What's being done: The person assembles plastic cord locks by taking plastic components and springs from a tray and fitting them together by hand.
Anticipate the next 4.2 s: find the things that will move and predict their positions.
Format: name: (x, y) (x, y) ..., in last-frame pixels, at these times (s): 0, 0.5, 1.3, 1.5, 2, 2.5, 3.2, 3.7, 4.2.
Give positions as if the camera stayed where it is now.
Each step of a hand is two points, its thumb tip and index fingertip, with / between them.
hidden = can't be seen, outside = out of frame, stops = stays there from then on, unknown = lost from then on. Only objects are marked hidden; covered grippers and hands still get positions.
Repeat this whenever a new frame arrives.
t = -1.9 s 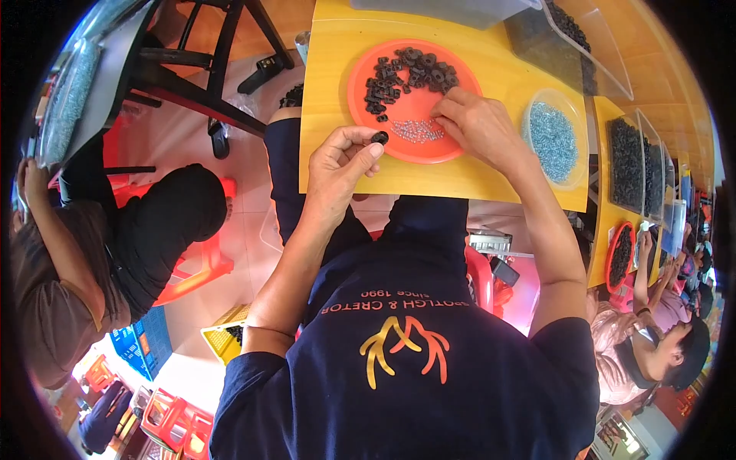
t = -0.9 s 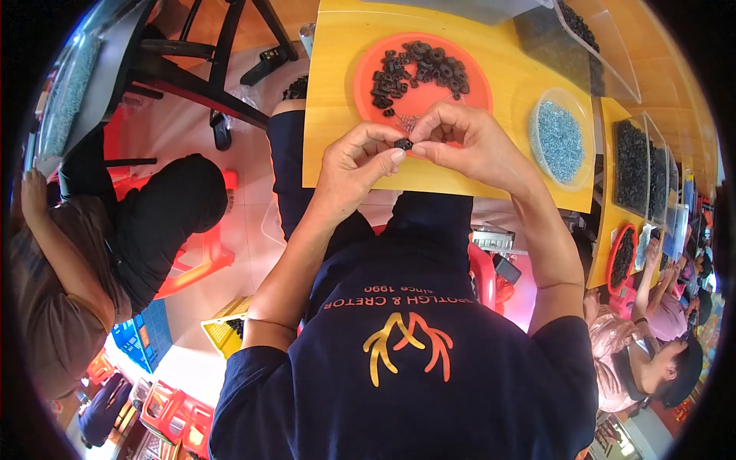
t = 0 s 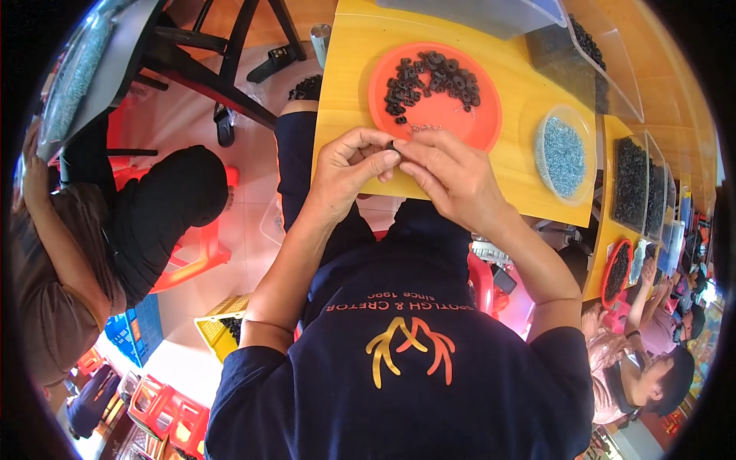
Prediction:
small metal spring: (402, 148) (392, 146) (390, 151) (388, 150) (388, 150) (406, 136) (391, 138) (381, 140) hidden
left hand: (396, 155)/(395, 145) (390, 156)/(389, 144) (386, 161)/(388, 148) (387, 162)/(389, 145) (385, 160)/(387, 144) (402, 146)/(404, 132) unknown
right hand: (411, 168)/(406, 147) (425, 77)/(422, 66) (467, 72)/(466, 64) (447, 67)/(448, 59) (439, 62)/(444, 50) (455, 94)/(440, 85) (423, 127)/(424, 121) (412, 124)/(415, 114) (411, 123)/(411, 112)

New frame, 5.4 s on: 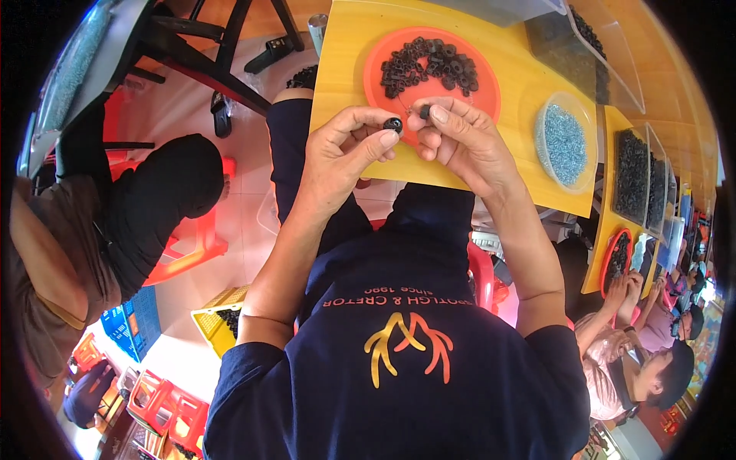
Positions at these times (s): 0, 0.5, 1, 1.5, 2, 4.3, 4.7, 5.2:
black cord lock housing: (392, 124) (393, 124) (405, 127) (406, 137) (411, 152) (423, 137) (450, 77) hidden
black cord lock plunger: (424, 112) (435, 104) (419, 120) (415, 137) hidden hidden hidden hidden
left hand: (390, 134)/(392, 120) (390, 133)/(392, 119) (399, 135)/(399, 118) (402, 141)/(403, 129) (409, 157)/(411, 149) (416, 147)/(424, 126) (404, 134)/(395, 77) (360, 101)/(356, 79)
right hand: (444, 109)/(418, 104) (449, 103)/(425, 93) (431, 120)/(421, 111) (423, 135)/(420, 129) (424, 160)/(441, 165) (447, 121)/(408, 123) (471, 78)/(438, 73) (464, 14)/(453, 14)

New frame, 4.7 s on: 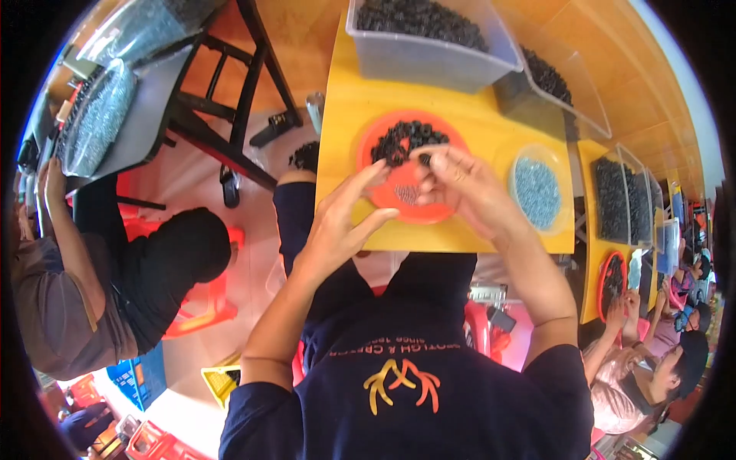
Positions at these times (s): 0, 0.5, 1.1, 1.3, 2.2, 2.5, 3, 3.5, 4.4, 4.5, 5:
black cord lock housing: hidden hidden (426, 157) (423, 161) (400, 200) (378, 215) (381, 204) (396, 219) (363, 208) (362, 207) (358, 204)
small metal spring: hidden hidden hidden hidden hidden hidden (422, 171) (403, 183) (366, 206) stops
left hand: (392, 210)/(381, 162) (355, 182)/(350, 161) (356, 187)/(355, 167) (357, 187)/(356, 167) (397, 209)/(397, 195) (376, 221)/(376, 212) (380, 210)/(383, 198) (395, 227)/(396, 217) (361, 214)/(363, 205) (360, 213)/(362, 204) (357, 211)/(358, 200)
right hand: (440, 157)/(415, 155) (433, 95)/(426, 94) (436, 164)/(439, 156) (429, 169)/(434, 158) (410, 207)/(405, 200) (434, 180)/(433, 172) (427, 179)/(429, 174) (407, 223)/(408, 215) (391, 179)/(388, 170) (390, 185)/(387, 176) (411, 181)/(410, 170)

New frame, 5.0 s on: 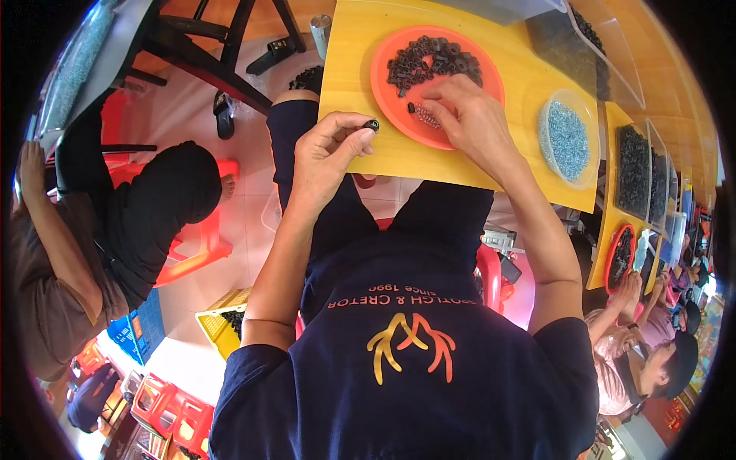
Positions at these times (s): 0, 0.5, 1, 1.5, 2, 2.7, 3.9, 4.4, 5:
black cord lock housing: (370, 125) (375, 125) (403, 123) (410, 132) (424, 147) (421, 129) outside hidden hidden
black cord lock plunger: (411, 108) (412, 114) (413, 121) (417, 129) hidden hidden hidden hidden hidden
left hand: (369, 134)/(370, 122) (372, 132)/(374, 122) (397, 129)/(398, 118) (407, 135)/(409, 128) (422, 153)/(423, 148) (416, 132)/(417, 119) (391, 112)/(381, 72) (370, 107)/(366, 81) (369, 107)/(369, 84)
right hand: (434, 105)/(432, 94) (412, 109)/(414, 98) (421, 119)/(408, 114) (423, 131)/(418, 114) (435, 158)/(446, 155) (433, 125)/(421, 142) outside (463, 66)/(461, 54) (461, 68)/(465, 53)

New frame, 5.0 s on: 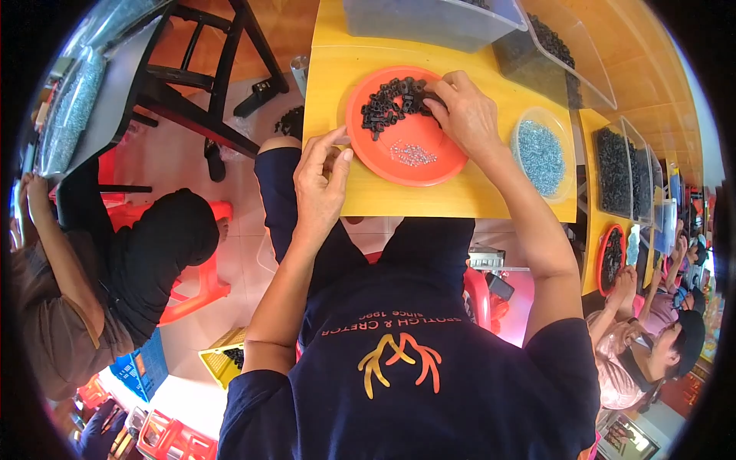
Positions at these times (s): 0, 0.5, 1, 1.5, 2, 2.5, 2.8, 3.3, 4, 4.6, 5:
black cord lock housing: hidden hidden (399, 121) (375, 181) (346, 173) (351, 168) (356, 163) (373, 164) (354, 163) (356, 162) (366, 156)
small metal spring: hidden hidden hidden hidden hidden hidden (390, 129) (383, 162) hidden hidden hidden
left hand: (347, 152)/(346, 129) (348, 151)/(345, 130) (362, 149)/(362, 124) (377, 190)/(376, 175) (346, 182)/(347, 169) (350, 176)/(351, 162) (353, 170)/(356, 158) (369, 171)/(369, 157) (353, 172)/(355, 161) (355, 169)/(356, 157) (358, 162)/(363, 149)
right hand: (431, 102)/(433, 87) (421, 90)/(420, 79) (404, 124)/(390, 119) (389, 183)/(387, 176) (421, 136)/(419, 131) (403, 138)/(400, 129) (401, 133)/(401, 122) (395, 165)/(398, 157) (398, 138)/(387, 128) (384, 134)/(375, 122) (399, 142)/(393, 137)

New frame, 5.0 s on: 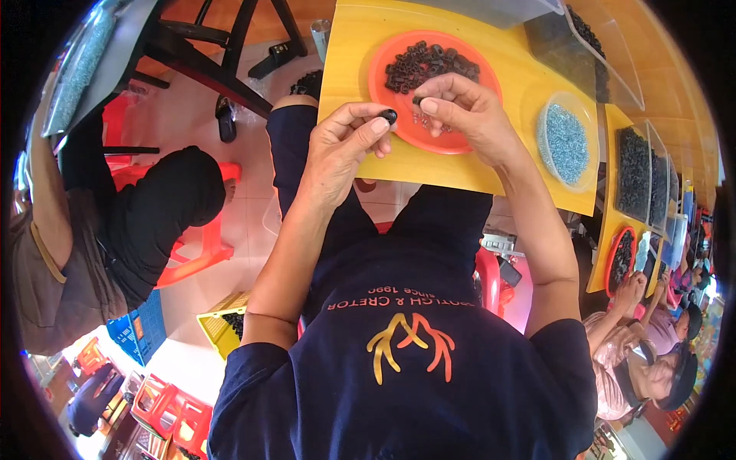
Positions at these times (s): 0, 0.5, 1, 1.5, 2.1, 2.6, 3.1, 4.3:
black cord lock housing: (388, 116) (407, 119) (421, 149) (418, 150) (434, 135) outside hidden hidden
black cord lock plunger: (419, 101) (419, 117) hidden hidden hidden hidden hidden hidden
left hand: (379, 122)/(386, 108) (398, 124)/(403, 113) (416, 155)/(419, 146) (417, 152)/(419, 149) (433, 146)/(446, 117) (379, 111)/(371, 83) (372, 111)/(369, 86) (371, 112)/(370, 87)
right hand: (425, 104)/(418, 99) (431, 116)/(418, 108) (432, 152)/(442, 161) (428, 156)/(439, 165) (457, 125)/(418, 123) outside (481, 53)/(473, 44) (473, 70)/(461, 63)

